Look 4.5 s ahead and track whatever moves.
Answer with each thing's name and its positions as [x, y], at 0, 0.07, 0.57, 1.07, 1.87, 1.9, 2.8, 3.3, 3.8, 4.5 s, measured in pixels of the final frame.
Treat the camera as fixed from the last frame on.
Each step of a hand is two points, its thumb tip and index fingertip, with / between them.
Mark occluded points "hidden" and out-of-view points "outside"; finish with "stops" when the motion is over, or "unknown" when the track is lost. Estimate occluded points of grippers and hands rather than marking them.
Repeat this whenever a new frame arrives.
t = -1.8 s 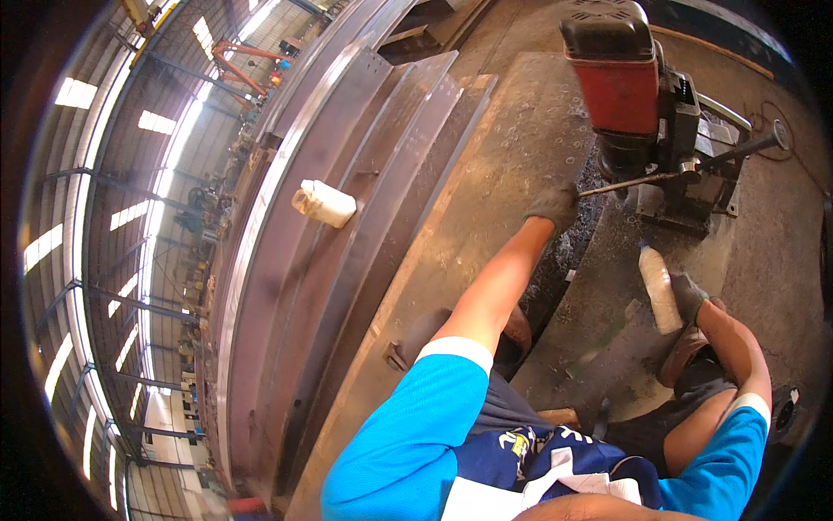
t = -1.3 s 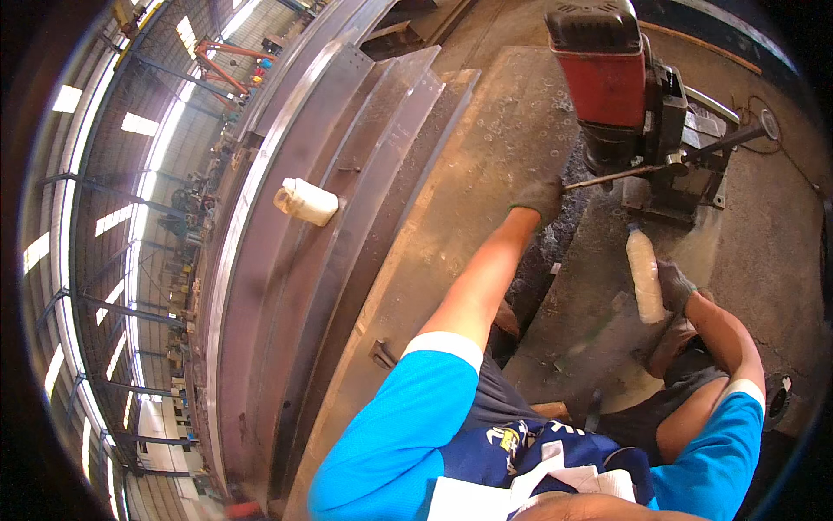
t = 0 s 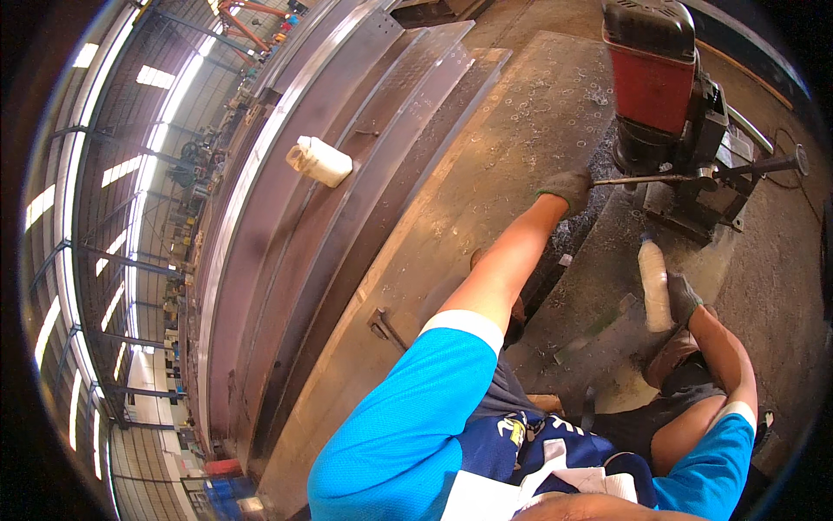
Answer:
right hand: [661, 277]/[651, 280] [660, 278]/[652, 281] [668, 279]/[661, 280] [665, 281]/[662, 280] [653, 300]/[660, 290] [653, 299]/[661, 289] [666, 268]/[653, 272] stops

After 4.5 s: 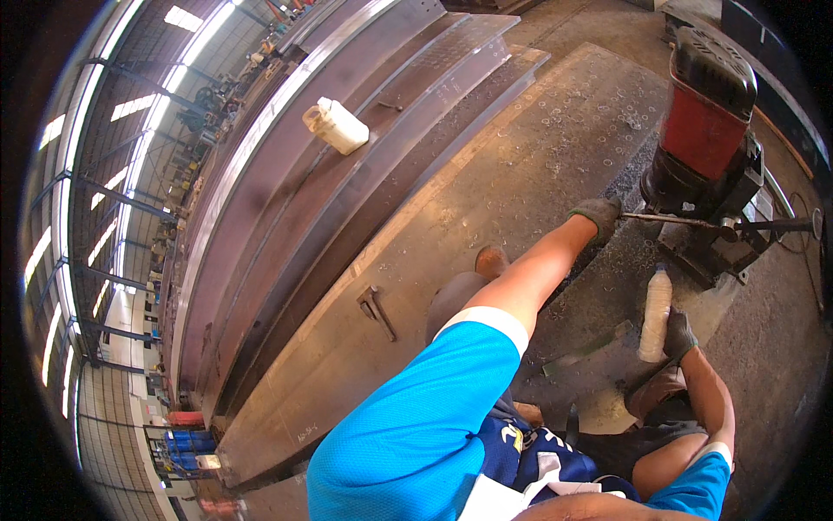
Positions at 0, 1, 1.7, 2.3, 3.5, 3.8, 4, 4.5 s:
right hand: [669, 308]/[654, 307] [658, 314]/[654, 310] [667, 304]/[653, 306] [667, 307]/[652, 310] [666, 309]/[652, 309] [666, 308]/[653, 309] [659, 310]/[650, 308] [649, 329]/[654, 322]

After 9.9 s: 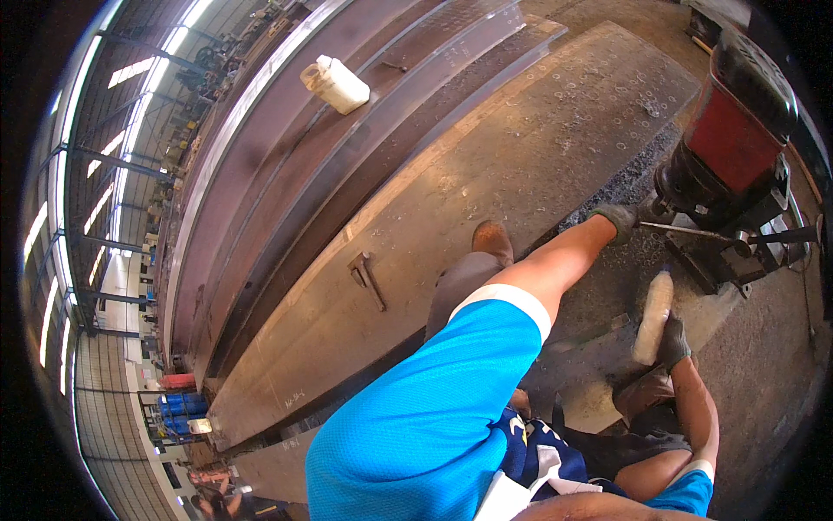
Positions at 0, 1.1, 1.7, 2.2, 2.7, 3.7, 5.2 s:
right hand: [668, 308]/[654, 308] [647, 318]/[648, 319] [646, 318]/[645, 316] [647, 325]/[645, 325] [661, 313]/[643, 319] [664, 307]/[649, 307] [643, 324]/[645, 321]

